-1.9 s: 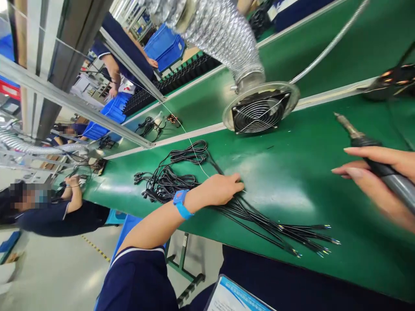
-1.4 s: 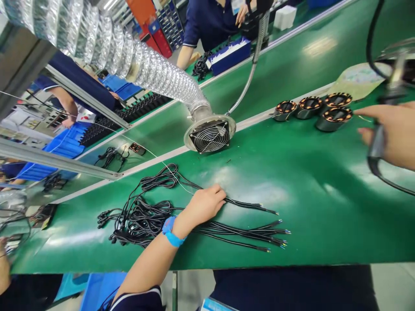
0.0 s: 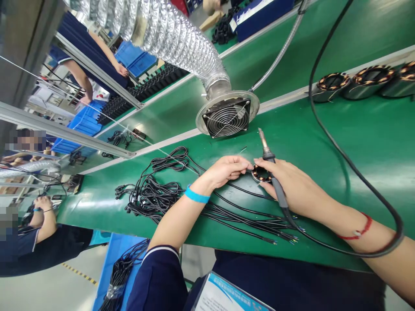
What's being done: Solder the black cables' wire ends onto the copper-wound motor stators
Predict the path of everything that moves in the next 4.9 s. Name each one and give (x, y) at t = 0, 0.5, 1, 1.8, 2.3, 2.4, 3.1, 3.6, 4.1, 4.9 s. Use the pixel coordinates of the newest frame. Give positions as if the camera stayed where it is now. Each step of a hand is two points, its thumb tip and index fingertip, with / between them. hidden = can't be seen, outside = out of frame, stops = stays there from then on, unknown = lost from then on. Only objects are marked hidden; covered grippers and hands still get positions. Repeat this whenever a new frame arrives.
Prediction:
soldering iron: (274, 173) (275, 172) (279, 172) (288, 172) (299, 176) (298, 175) (289, 174) (281, 174) (314, 192) (307, 195)
copper-wound motor stator: (261, 174) (264, 173) (266, 172) (271, 171) (266, 168) stops
thin silver solder wire: (159, 149) (160, 150) (162, 152) (166, 141) (163, 143) (163, 135) (156, 151) (157, 152) (162, 157) (167, 159)
left hand: (254, 163)/(249, 168) (249, 171)/(245, 177) (260, 172)/(253, 178) (256, 200)/(256, 196) (252, 185)/(245, 187) (253, 185)/(244, 187) (251, 173)/(247, 192) (262, 185)/(251, 191) (250, 170)/(246, 174) (248, 168)/(245, 173)
right hand: (261, 180)/(253, 163) (264, 180)/(255, 165) (263, 177)/(259, 162) (277, 176)/(264, 157) (268, 181)/(272, 158) (265, 181)/(272, 156) (256, 177)/(268, 154) (254, 182)/(259, 162) (288, 185)/(293, 179) (285, 188)/(291, 184)

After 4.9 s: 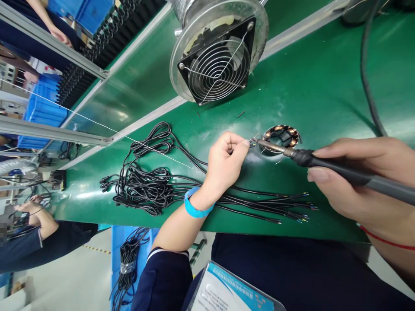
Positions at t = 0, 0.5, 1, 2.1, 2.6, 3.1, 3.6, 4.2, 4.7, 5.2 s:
soldering iron: (337, 169) (336, 170) (339, 169) (301, 137) (300, 135) (302, 132) (289, 136) (293, 132) (339, 171) (335, 172)
copper-wound motor stator: (281, 141) (281, 141) (281, 141) (276, 142) (276, 141) (277, 140) (271, 143) (274, 139) (277, 139) (277, 139)
thin silver solder wire: (136, 142) (138, 142) (139, 141) (136, 140) (134, 131) (132, 130) (135, 125) (138, 130) (141, 130) (146, 131)
left hand: (248, 140)/(244, 148) (247, 139)/(242, 148) (247, 139)/(242, 147) (246, 138)/(242, 146) (248, 139)/(246, 145) (260, 139)/(251, 148) (248, 144)/(247, 147) (245, 143)/(246, 147) (248, 143)/(248, 149) (249, 142)/(249, 149)
right hand: (302, 163)/(309, 157) (301, 164)/(312, 159) (300, 165)/(312, 158) (270, 143)/(268, 111) (264, 140)/(265, 108) (262, 140)/(268, 104) (269, 142)/(255, 114) (266, 136)/(263, 105) (311, 169)/(308, 158) (307, 169)/(301, 159)

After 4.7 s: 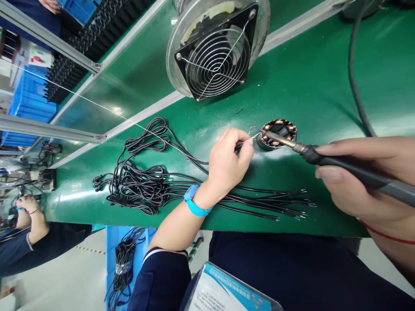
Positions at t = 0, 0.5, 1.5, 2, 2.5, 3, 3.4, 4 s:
soldering iron: (340, 167) (336, 168) (338, 141) (301, 136) (294, 140) (292, 141) (310, 141) (303, 140)
thin silver solder wire: (136, 124) (141, 126) (141, 126) (135, 124) (131, 119) (132, 112) (133, 120) (135, 123)
right hand: (313, 166)/(308, 154) (308, 166)/(301, 156) (290, 135)/(276, 108) (271, 140)/(269, 109) (264, 142)/(261, 112) (264, 142)/(257, 115) (280, 146)/(266, 119) (272, 140)/(263, 117)

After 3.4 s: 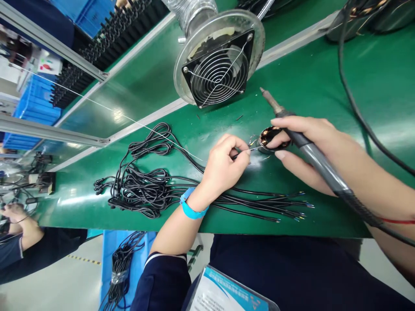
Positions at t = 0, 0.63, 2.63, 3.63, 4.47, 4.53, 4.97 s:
soldering iron: (303, 145) (298, 144) (343, 184) (305, 138) (293, 146) (292, 145) (287, 151)
copper-wound motor stator: (274, 140) (273, 138) (277, 140) (277, 138) (273, 157) stops
thin silver solder wire: (141, 124) (143, 127) (155, 129) (157, 116) (144, 137) (145, 131) (144, 130)
left hand: (246, 151)/(246, 155) (249, 151)/(249, 155) (255, 150)/(255, 156) (263, 148)/(263, 152) (261, 147)/(246, 153) (266, 146)/(250, 153) (254, 151)/(249, 160)
right hand: (277, 150)/(264, 125) (270, 144)/(261, 123) (303, 176)/(305, 168) (279, 143)/(269, 121) (271, 156)/(261, 129) (271, 156)/(261, 129) (265, 154)/(256, 136)

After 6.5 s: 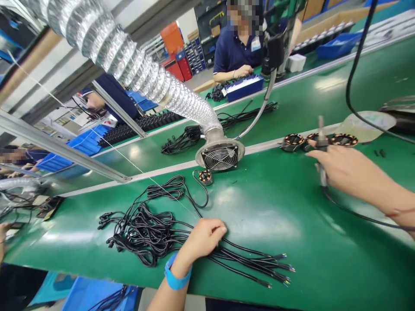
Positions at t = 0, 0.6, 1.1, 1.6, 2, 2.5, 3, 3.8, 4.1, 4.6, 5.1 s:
soldering iron: (322, 155) (276, 195) (265, 220) (266, 217) (267, 215) (267, 217) (282, 214) (290, 224) (288, 222) (281, 224) (282, 221)
copper-wound motor stator: (292, 143) (266, 191) (253, 217) (254, 216) (255, 216) (253, 216) (256, 212) stops
thin silver solder wire: (152, 180) (146, 170) (164, 164) (165, 171) (168, 175) (172, 174) (169, 177) (170, 177) (171, 175) (175, 172) (175, 175)
left hand: (224, 228)/(220, 237) (228, 213)/(229, 215) (238, 204)/(236, 209) (238, 210)/(234, 218) (244, 208)/(243, 217) (247, 232)/(247, 241) (253, 249)/(250, 248) (248, 229)/(240, 229) (251, 228)/(244, 226) (255, 222)/(249, 226) (251, 222)/(248, 226)
right hand: (313, 165)/(305, 163) (269, 196)/(261, 193) (251, 224)/(248, 207) (252, 221)/(246, 206) (251, 221)/(247, 205) (252, 221)/(247, 205) (266, 216)/(259, 196) (263, 223)/(269, 202) (262, 223)/(266, 202) (260, 223)/(260, 203) (257, 223)/(261, 201)

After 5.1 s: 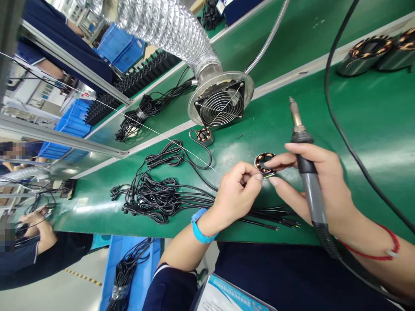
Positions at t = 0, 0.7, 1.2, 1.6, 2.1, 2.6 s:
soldering iron: (307, 168) (296, 168) (305, 172) (303, 176) (300, 180) (300, 175)
thin silver solder wire: (162, 136) (158, 139) (158, 140) (161, 142) (165, 143) (166, 144)
left hand: (260, 176)/(257, 180) (252, 178)/(248, 182) (242, 165)/(239, 168) (242, 163)/(240, 166) stops
right hand: (270, 176)/(279, 146) (259, 172)/(265, 147) (281, 171)/(283, 160) unknown

